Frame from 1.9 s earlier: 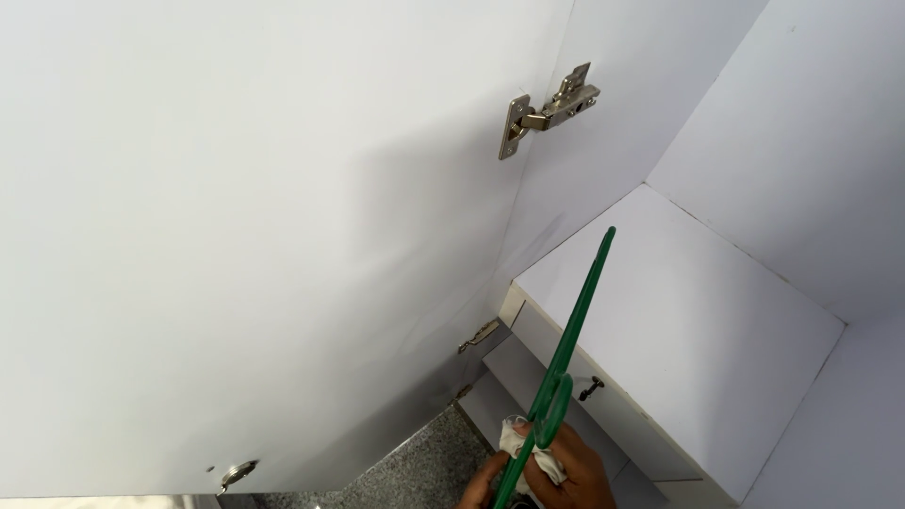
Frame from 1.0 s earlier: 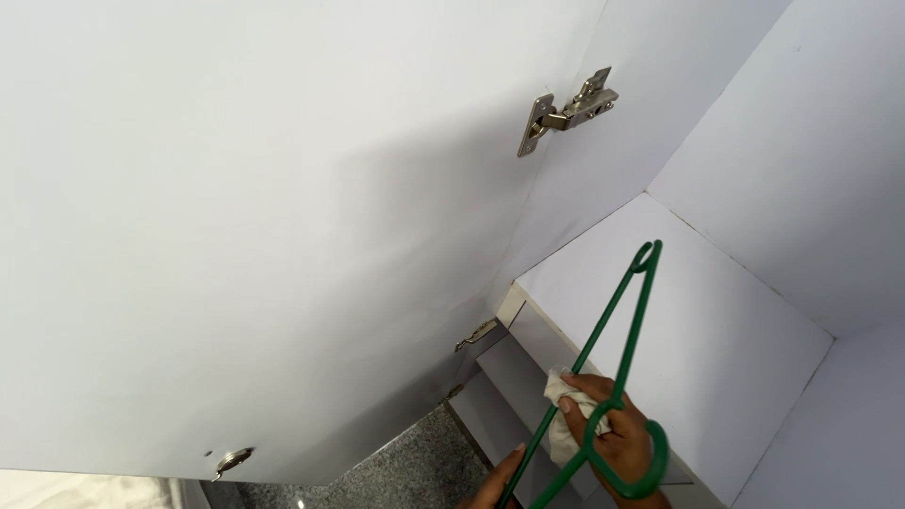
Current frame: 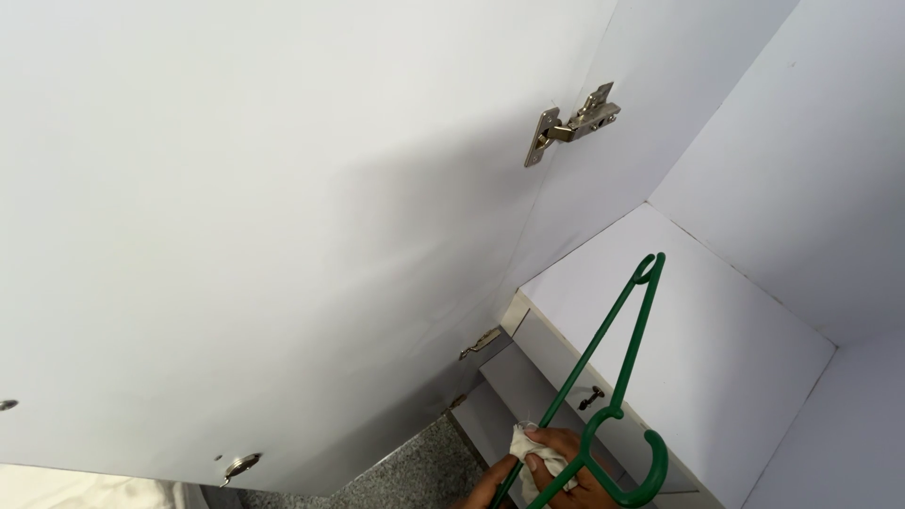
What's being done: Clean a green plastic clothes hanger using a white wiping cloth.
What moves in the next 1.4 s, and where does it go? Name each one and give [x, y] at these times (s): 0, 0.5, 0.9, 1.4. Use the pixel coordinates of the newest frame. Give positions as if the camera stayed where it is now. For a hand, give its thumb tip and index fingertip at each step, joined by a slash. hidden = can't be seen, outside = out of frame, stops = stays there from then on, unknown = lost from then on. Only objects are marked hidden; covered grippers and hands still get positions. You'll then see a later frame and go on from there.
green plastic clothes hanger: [594, 417] [602, 414] [610, 417] [614, 426]
white wiping cloth: [534, 455] [554, 437] [572, 419] [585, 416]
left hand: [510, 476]/[520, 455] [518, 450]/[535, 444] [521, 466]/[530, 448] [523, 456]/[532, 457]

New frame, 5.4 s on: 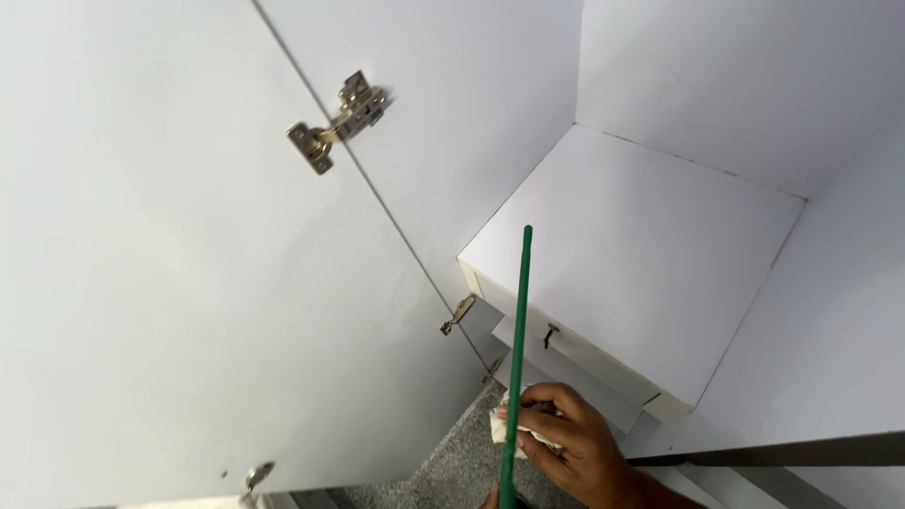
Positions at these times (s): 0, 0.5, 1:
white wiping cloth: [515, 428] [517, 490] outside
right hand: [520, 437]/[507, 410] [526, 489]/[508, 458] outside

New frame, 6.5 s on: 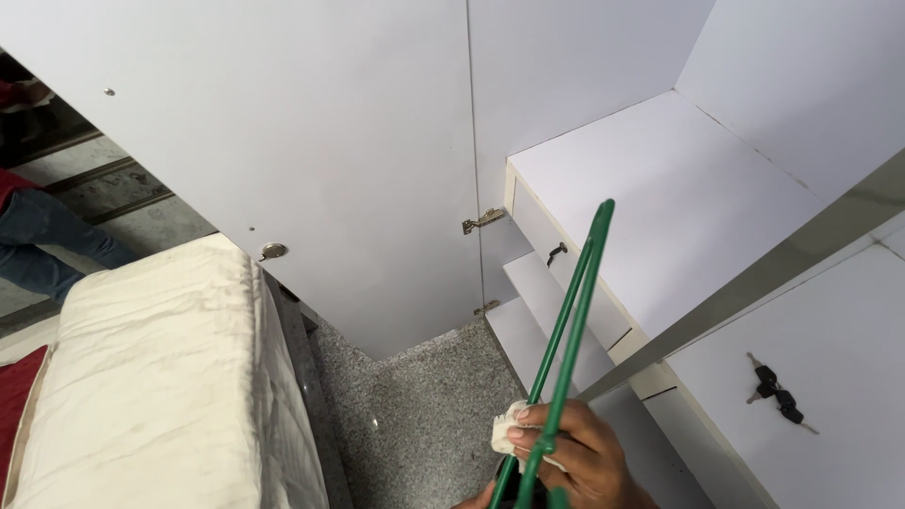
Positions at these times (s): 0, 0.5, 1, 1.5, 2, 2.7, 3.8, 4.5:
green plastic clothes hanger: hidden hidden [463, 381] [418, 400] [395, 452] outside [383, 465] [374, 459]
white wiping cloth: [515, 431] [536, 416] [547, 487] [522, 503] outside [494, 493] [509, 484] [527, 499]
right hand: [515, 447]/[516, 430] [529, 422]/[529, 407] [564, 424]/[559, 402] [488, 435]/[483, 444] [478, 455]/[478, 471] outside/[498, 486] outside/[504, 489] [525, 490]/[531, 465]

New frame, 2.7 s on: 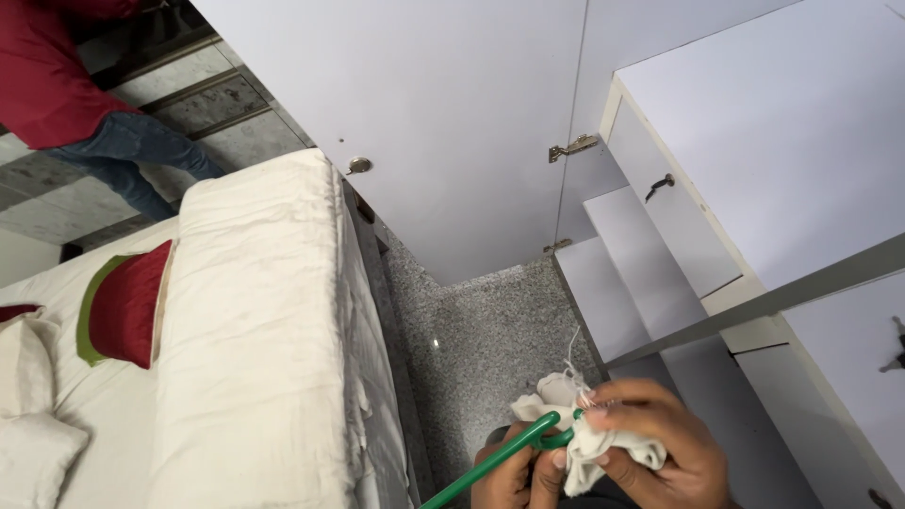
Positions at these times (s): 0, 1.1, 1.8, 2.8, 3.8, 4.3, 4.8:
green plastic clothes hanger: [488, 464] [473, 389] [462, 382] [417, 367] [387, 360] [395, 365] [386, 371]
white wiping cloth: [587, 431] [602, 425] [619, 442] [597, 458] [595, 422] [594, 413] [594, 394]
left hand: [558, 449]/[555, 424] [584, 449]/[566, 460] [610, 461]/[582, 441] [561, 473]/[540, 449] [560, 452]/[531, 437] [574, 453]/[546, 438] [560, 443]/[540, 426]
right hand: [594, 453]/[593, 425] [615, 456]/[596, 429] [618, 433]/[624, 410] [608, 460]/[577, 445] [588, 424]/[585, 402] [578, 415]/[584, 393] [587, 395]/[588, 375]

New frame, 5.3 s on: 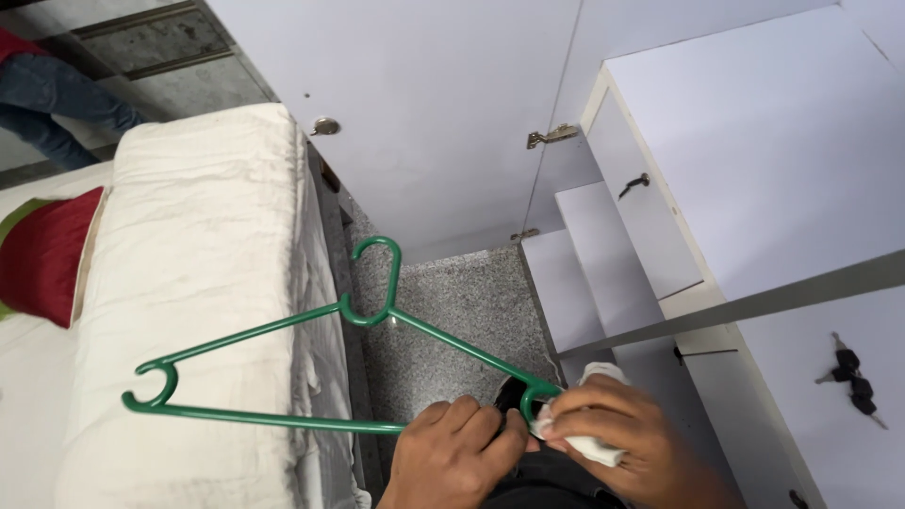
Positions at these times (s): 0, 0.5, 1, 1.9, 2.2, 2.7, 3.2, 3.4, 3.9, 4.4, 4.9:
green plastic clothes hanger: [353, 353] [391, 326] [427, 345] [484, 444] [468, 449] [469, 422] [493, 422] [495, 427] [489, 420] [488, 414] [491, 422]
white wiping cloth: [591, 417] [592, 414] [583, 417] [546, 452] [519, 459] [525, 458] [545, 457] [552, 467] [548, 462] [534, 447] [529, 447]
left hand: [530, 441]/[511, 417] [546, 459]/[528, 442] [562, 468]/[527, 405] [490, 436]/[489, 436] [476, 442]/[472, 444] [469, 415]/[477, 422] [498, 415]/[490, 404] [498, 413]/[494, 417] [497, 408]/[491, 405] [500, 409]/[494, 401] [504, 412]/[495, 403]
right hand: [558, 439]/[558, 422] [576, 419]/[559, 381] [573, 404]/[564, 383] [529, 450]/[529, 428] [511, 443]/[516, 427] [506, 421]/[508, 407] [528, 423]/[520, 404] [537, 428]/[512, 423] [570, 422]/[534, 409] [524, 435]/[521, 391] [523, 423]/[515, 394]

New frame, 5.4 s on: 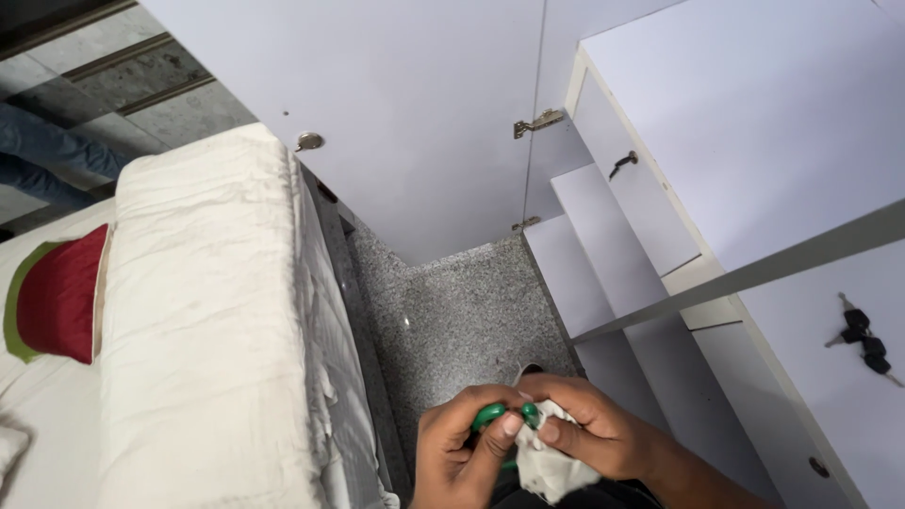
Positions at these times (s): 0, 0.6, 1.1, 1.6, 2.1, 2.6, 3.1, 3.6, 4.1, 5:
green plastic clothes hanger: [506, 424] [504, 421] [486, 388] [535, 324] [557, 335] [528, 302] [519, 282] [564, 274] [540, 261] [585, 287]
white wiping cloth: [552, 457] [557, 465] [546, 464] [539, 395] [554, 384] [557, 393] [566, 406] [589, 355] [553, 385] [561, 420]
left hand: [515, 411]/[517, 397] [501, 404]/[518, 408] [479, 412]/[462, 378] [429, 470]/[443, 406] [518, 429]/[519, 395] [498, 396]/[487, 360] [478, 382]/[463, 350] [516, 395]/[516, 372] [514, 406]/[506, 379] [513, 401]/[507, 380]
right hand: [543, 423]/[519, 404] [546, 439]/[501, 437] [517, 438]/[495, 428] [525, 414]/[498, 408] [514, 449]/[491, 448] [531, 403]/[539, 378] [544, 424]/[538, 397] [567, 365]/[575, 348] [551, 409]/[538, 388] [608, 392]/[578, 364]

